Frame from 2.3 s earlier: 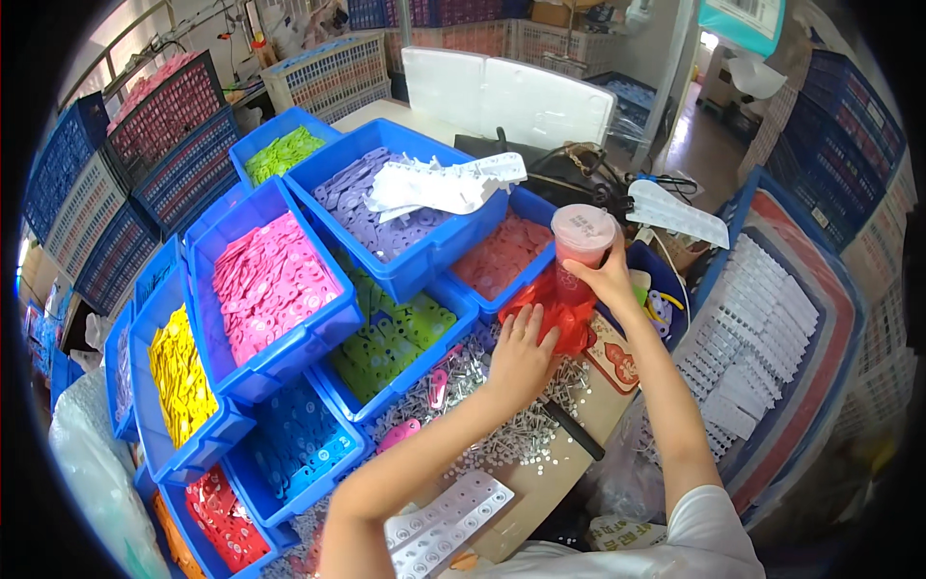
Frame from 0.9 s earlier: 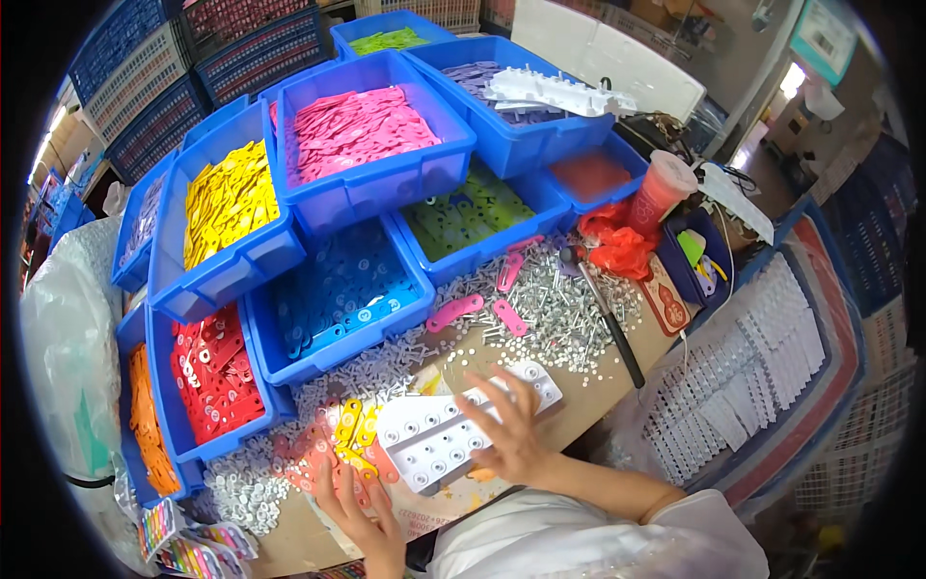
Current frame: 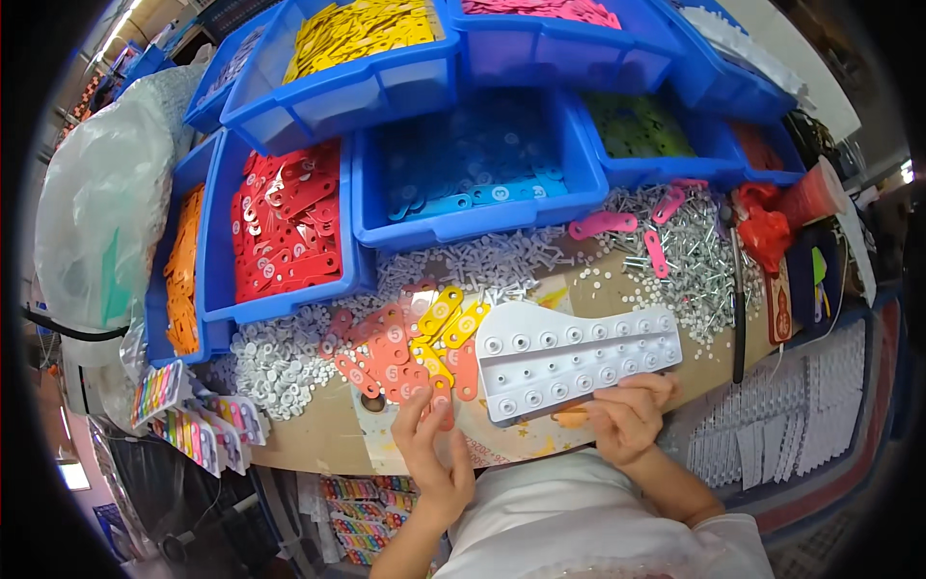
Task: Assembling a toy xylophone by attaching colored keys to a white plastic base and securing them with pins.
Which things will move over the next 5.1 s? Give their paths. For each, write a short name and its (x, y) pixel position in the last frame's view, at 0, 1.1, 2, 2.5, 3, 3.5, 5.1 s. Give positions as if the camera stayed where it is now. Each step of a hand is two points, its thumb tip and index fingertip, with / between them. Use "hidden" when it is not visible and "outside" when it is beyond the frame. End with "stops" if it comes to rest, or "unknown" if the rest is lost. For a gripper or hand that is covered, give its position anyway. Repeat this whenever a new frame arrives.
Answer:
white xylophone base: (574, 359) (589, 353) (573, 356) (573, 356) (573, 356) (570, 356) (570, 388)
pink xylophone key: (606, 223) (606, 223) (606, 223) (606, 223) (606, 223) (606, 223) (589, 293)
silver metal pin: hidden hidden (527, 291) (490, 376) (497, 374) (503, 395) (503, 395)
silver metal pin: hidden hidden (719, 256) (520, 367) (524, 371) (528, 390) (528, 390)
left hand: (456, 431)/(441, 400) (566, 324)/(587, 296) (503, 310)/(496, 293) (491, 388)/(489, 373) (501, 396)/(504, 374) (478, 390)/(473, 332) (556, 286)/(589, 253)
right hand: (585, 405)/(590, 402) (729, 309)/(738, 302) (705, 257)/(712, 252) (537, 373)/(529, 362) (547, 376)/(539, 368) (583, 407)/(573, 326) (658, 275)/(650, 251)

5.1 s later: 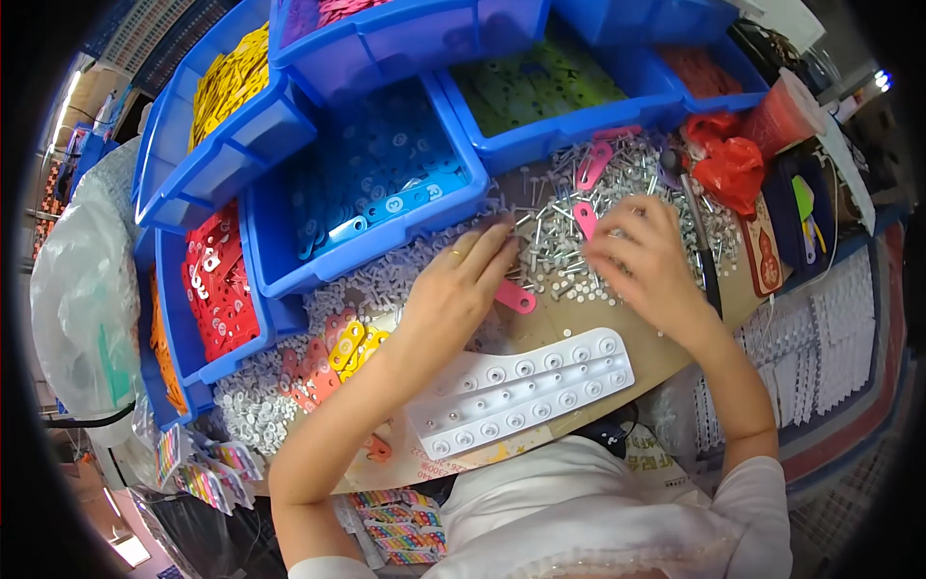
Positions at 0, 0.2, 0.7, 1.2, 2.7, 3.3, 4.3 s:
silver metal pin: hidden hidden (519, 256) (454, 415) (480, 410) stops
silver metal pin: hidden hidden (552, 338) (502, 396) stops
silver metal pin: hidden hidden hidden hidden hidden (551, 361) (539, 387)
silver metal pin: hidden hidden hidden hidden (568, 332) (565, 367) (565, 378)
left hand: (485, 285)/(514, 243) (542, 277)/(548, 259) (506, 276)/(506, 263) (441, 419)/(437, 403) (484, 277)/(490, 264) (523, 393)/(542, 365) (499, 261)/(501, 253)
right hand: (599, 252)/(582, 228) (574, 296)/(572, 281) (564, 349)/(559, 330) (521, 397)/(515, 388) (583, 321)/(577, 311) (581, 387)/(574, 379) (537, 267)/(532, 256)

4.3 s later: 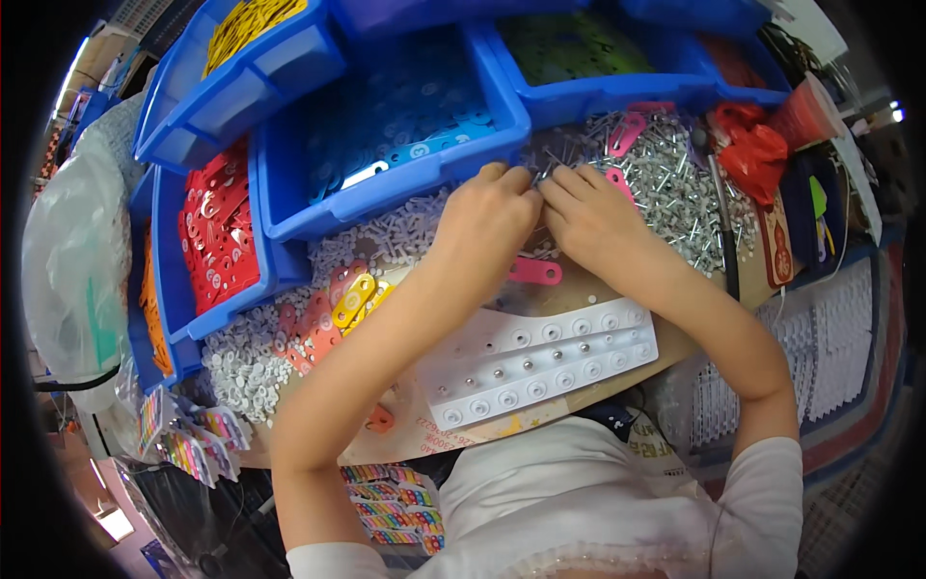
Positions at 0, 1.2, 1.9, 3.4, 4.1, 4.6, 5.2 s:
small white washer: hidden hidden hidden (299, 385) (438, 344) (451, 348) (451, 348)
left hand: (526, 219)/(529, 211) (595, 341)/(610, 323) (596, 373)/(610, 338) (313, 393)/(302, 389) (444, 374)/(437, 354) (440, 383)/(446, 357) (443, 367)/(435, 342)
right hand: (563, 230)/(559, 218) (646, 331)/(647, 319) (647, 341)/(645, 330) (310, 339)/(298, 335) (488, 350)/(480, 341) (493, 357)/(482, 345) (480, 350)/(466, 337)

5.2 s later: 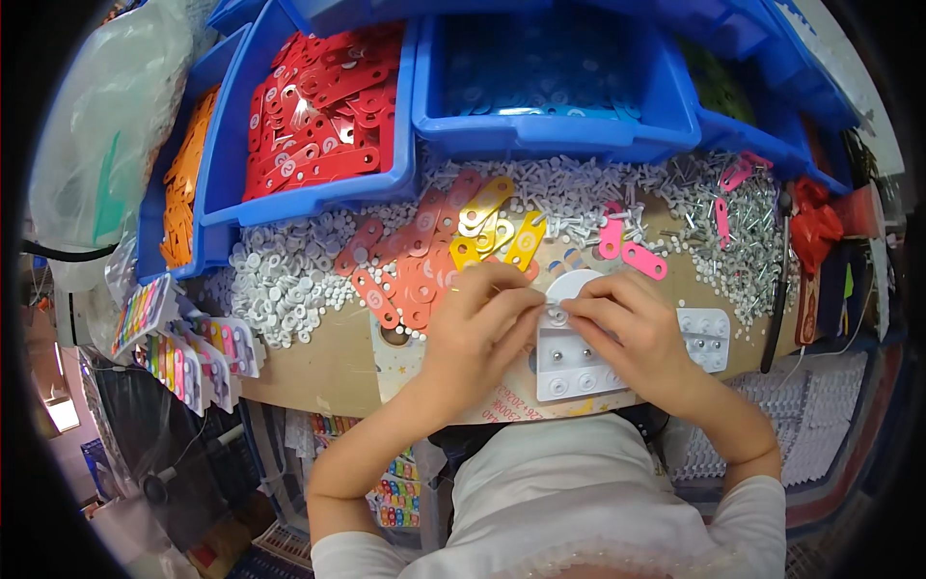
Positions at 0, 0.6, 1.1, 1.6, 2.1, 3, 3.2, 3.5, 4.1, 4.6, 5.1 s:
small white washer: hidden hidden hidden hidden (379, 333) (610, 326) (605, 326) hidden hidden hidden hidden
small white washer: hidden hidden hidden hidden (366, 246) (637, 322) (632, 325) (634, 323) (630, 321) (659, 322) hidden
left hand: (534, 332)/(543, 303) (525, 342)/(554, 316) (531, 353)/(543, 332) (347, 302)/(343, 275) (380, 346)/(371, 339) (589, 353)/(608, 325) (575, 364)/(606, 336) (602, 350)/(626, 324) (605, 348)/(623, 326) (597, 358)/(631, 325) (611, 376)/(647, 333)
right hand: (578, 323)/(574, 306) (585, 333)/(575, 309) (581, 343)/(573, 327) (402, 265)/(384, 251) (379, 251)/(378, 242) (648, 338)/(655, 324) (646, 348)/(649, 328) (652, 349)/(648, 333) (641, 340)/(647, 326) (668, 331)/(669, 312) (657, 330)/(659, 315)

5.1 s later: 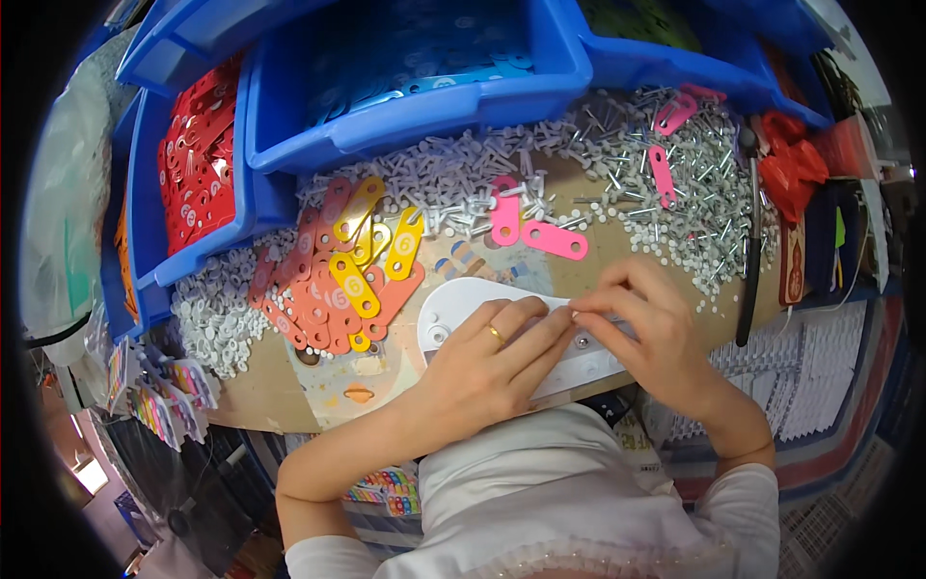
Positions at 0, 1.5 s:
left hand: (535, 376)/(570, 327) (518, 311)/(561, 279)
right hand: (588, 319)/(588, 302) (569, 142)/(552, 108)

